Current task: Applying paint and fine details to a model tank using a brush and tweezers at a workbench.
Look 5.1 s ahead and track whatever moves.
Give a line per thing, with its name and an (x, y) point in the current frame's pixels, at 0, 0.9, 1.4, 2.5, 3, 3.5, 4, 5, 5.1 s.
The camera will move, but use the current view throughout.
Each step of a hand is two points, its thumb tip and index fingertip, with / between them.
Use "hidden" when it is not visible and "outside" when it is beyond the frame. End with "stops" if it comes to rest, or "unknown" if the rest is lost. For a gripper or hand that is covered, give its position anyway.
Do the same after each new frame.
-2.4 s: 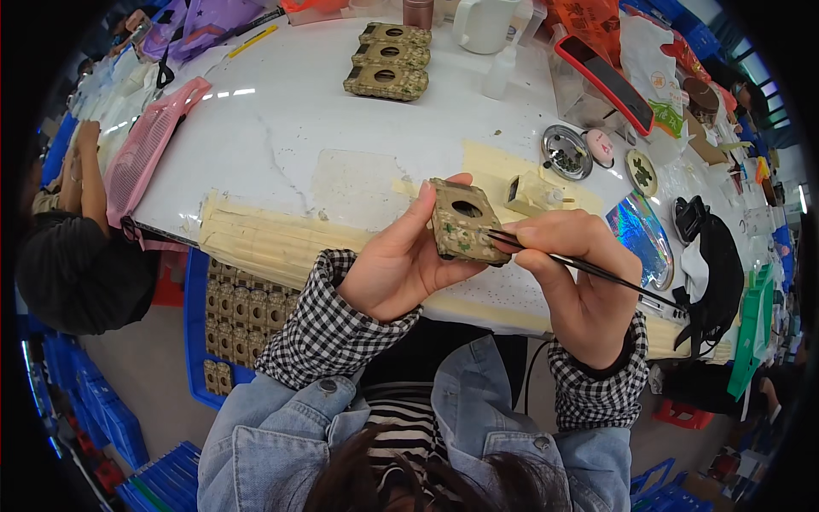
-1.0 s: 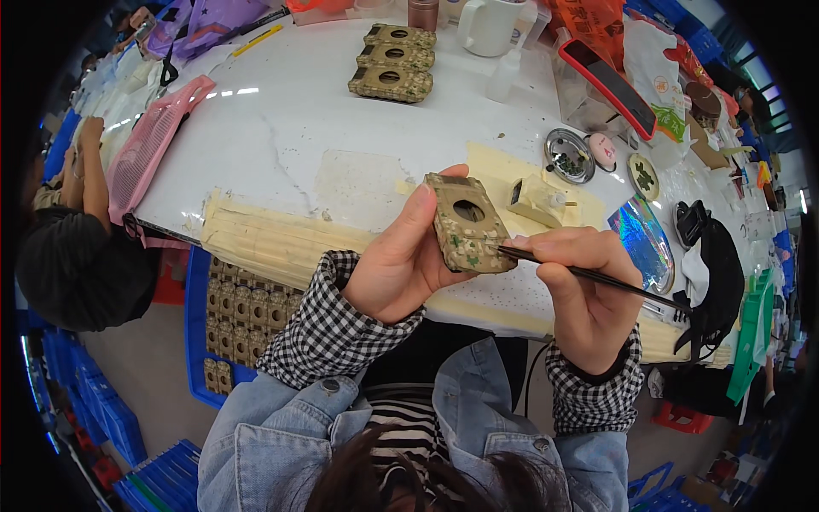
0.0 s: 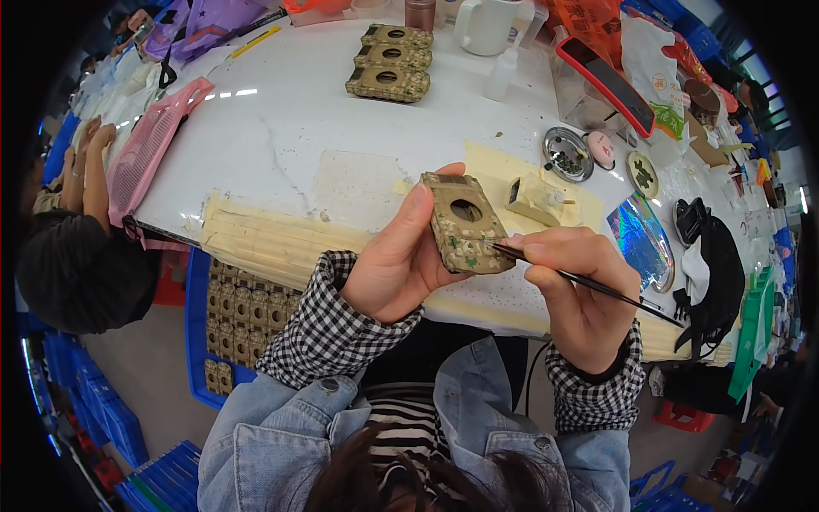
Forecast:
black tweezers: (586, 282) (586, 286) (586, 287) hidden (584, 290) (614, 315) (652, 350) (672, 466) (681, 415)

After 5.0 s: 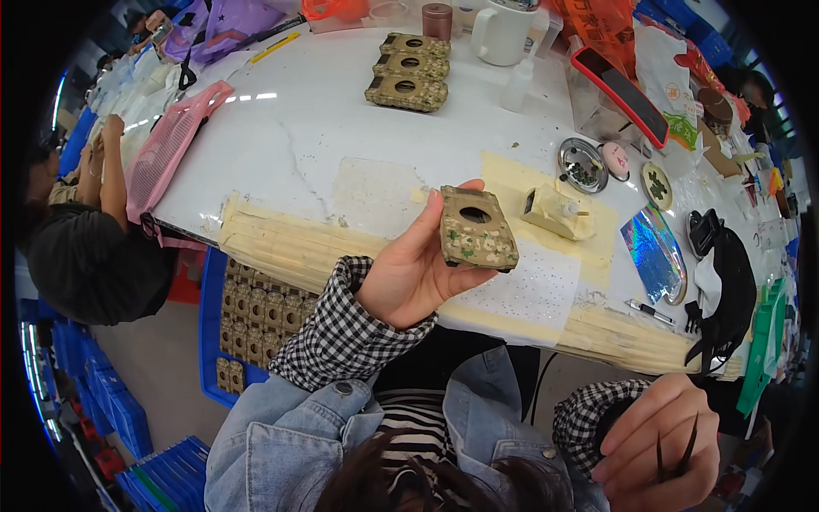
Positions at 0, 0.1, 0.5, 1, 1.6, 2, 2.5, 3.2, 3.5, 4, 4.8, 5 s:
black tweezers: (673, 476) (684, 425) (684, 414) (609, 262) (594, 245) (597, 249) (600, 250) (652, 268) (618, 262) (606, 256) (598, 277) (594, 276)
thin wooden applicator stick: (582, 214) (582, 214) (582, 214) (582, 214) (582, 214) (582, 214) (582, 214) (582, 214) (582, 214) (579, 209) (543, 241) (541, 240)
right hand: outside/(638, 490) (630, 495)/(638, 475) outside/(664, 437) (568, 256)/(553, 221) (543, 237)/(519, 228) (539, 242)/(518, 230) (542, 242)/(521, 235) (633, 232)/(622, 218) (598, 223)/(608, 208) (586, 216)/(595, 210) (576, 237)/(566, 232) (567, 235)/(561, 232)

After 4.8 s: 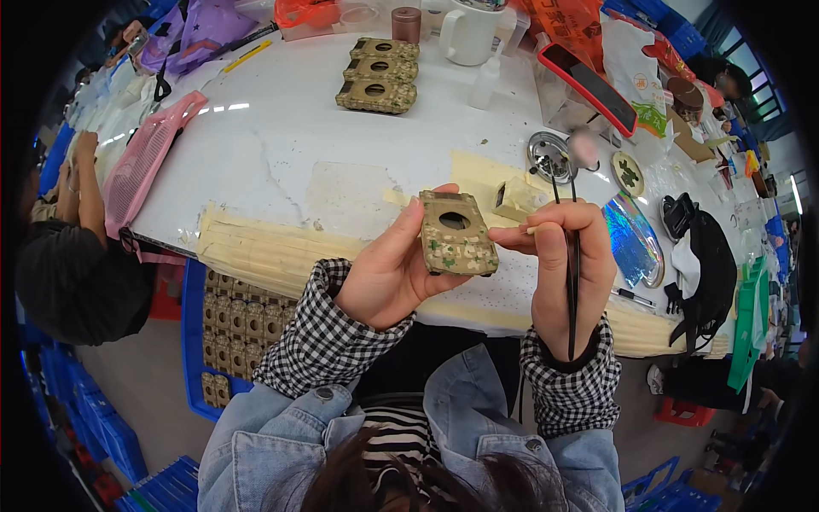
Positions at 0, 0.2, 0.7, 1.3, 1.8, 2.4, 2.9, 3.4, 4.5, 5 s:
camouflage model tank hull: (457, 234) (456, 235) (457, 235) (447, 232) (437, 233) (431, 230) (430, 230) hidden (451, 235) (455, 236)
black tweezers: (572, 262) (568, 262) (567, 259) (585, 246) (608, 296) (589, 286) (584, 284) (583, 284) (586, 237) (583, 239)
thin wooden applicator stick: (514, 230) (512, 230) (511, 229) (558, 191) (547, 203) stops
left hand: (403, 200)/(455, 191) (404, 202)/(455, 190) (404, 201)/(454, 191) (392, 199)/(447, 188) (387, 197)/(442, 186) stops
right hand: (546, 225)/(537, 221) (538, 224)/(532, 221) (536, 223)/(530, 221) (574, 187)/(584, 186) (591, 279)/(603, 243) (562, 279)/(561, 279) (557, 277)/(555, 277) (556, 277)/(554, 277) (544, 233)/(539, 232) (545, 232)/(540, 233)

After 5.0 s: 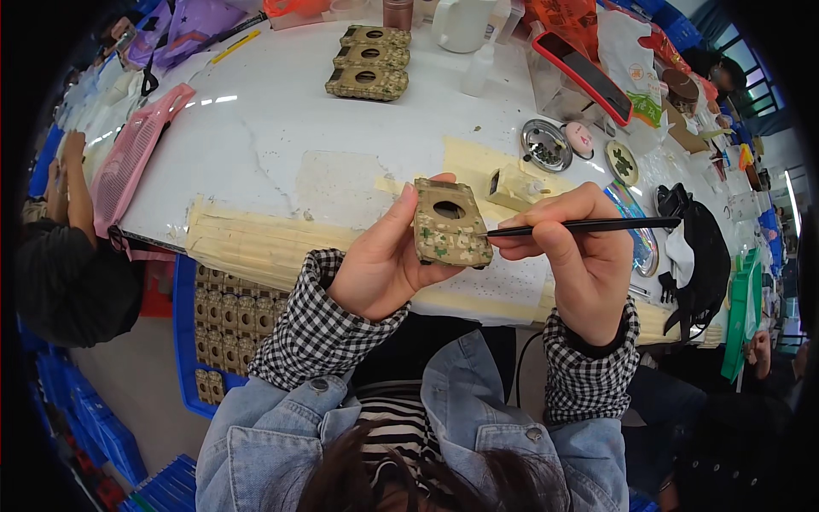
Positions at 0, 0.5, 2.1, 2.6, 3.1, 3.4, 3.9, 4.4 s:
black tweezers: (584, 227) (583, 229) (583, 249) stops
right hand: (545, 219)/(539, 220) (542, 224)/(536, 221) (520, 249)/(523, 231) (516, 249)/(522, 231) (517, 247)/(521, 232) (523, 248)/(527, 228) (524, 248)/(527, 230) (518, 250)/(521, 232)

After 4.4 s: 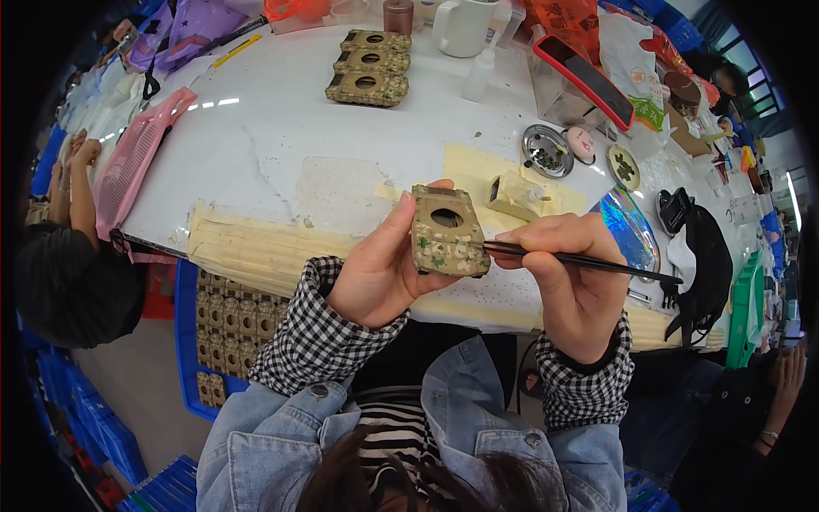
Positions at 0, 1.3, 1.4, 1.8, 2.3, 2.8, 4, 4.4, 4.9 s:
black tweezers: (582, 261) (582, 265) (582, 265) (582, 267) (580, 264) (602, 246) (567, 251) stops
thin wooden applicator stick: (544, 198) (544, 198) (544, 198) (544, 198) (544, 198) (544, 198) (502, 228) stops

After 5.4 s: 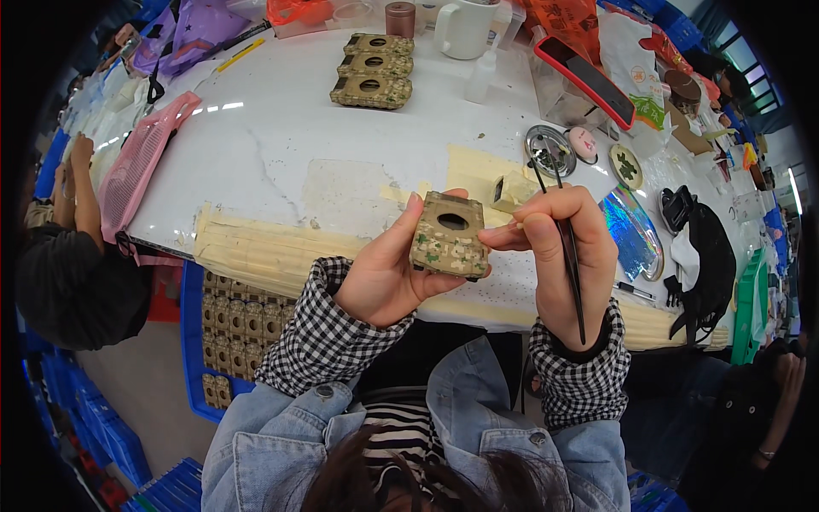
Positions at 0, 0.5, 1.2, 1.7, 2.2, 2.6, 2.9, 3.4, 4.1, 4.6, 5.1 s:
camouflage model tank hull: (450, 234) (450, 235) (384, 202) (402, 220) (404, 222) (406, 223) (406, 222) (422, 231) (425, 231) (426, 233) hidden
black tweezers: (568, 250) (568, 247) (575, 221) (543, 272) (532, 257) (532, 256) (536, 256) (586, 233) (551, 218) (549, 218) hidden
thin wooden applicator stick: (504, 227) (506, 226) (547, 191) (547, 191) (547, 191) (547, 191) (547, 191) (547, 191) hidden hidden hidden
left hand: (403, 197)/(466, 198) (405, 196)/(466, 197) (336, 180)/(399, 159) (338, 188)/(410, 181) (338, 189)/(409, 181) (339, 189)/(410, 180) (342, 188)/(412, 179) (385, 189)/(453, 197) (393, 188)/(462, 207) (392, 188)/(462, 208) unknown
right hand: (530, 212)/(523, 217) (533, 212)/(525, 217) (556, 189)/(569, 172) (508, 271)/(506, 257) (498, 256)/(494, 252) (498, 255)/(495, 252) (505, 252)/(499, 251) (574, 227)/(540, 225) (511, 219)/(484, 221) (505, 221)/(480, 222) unknown

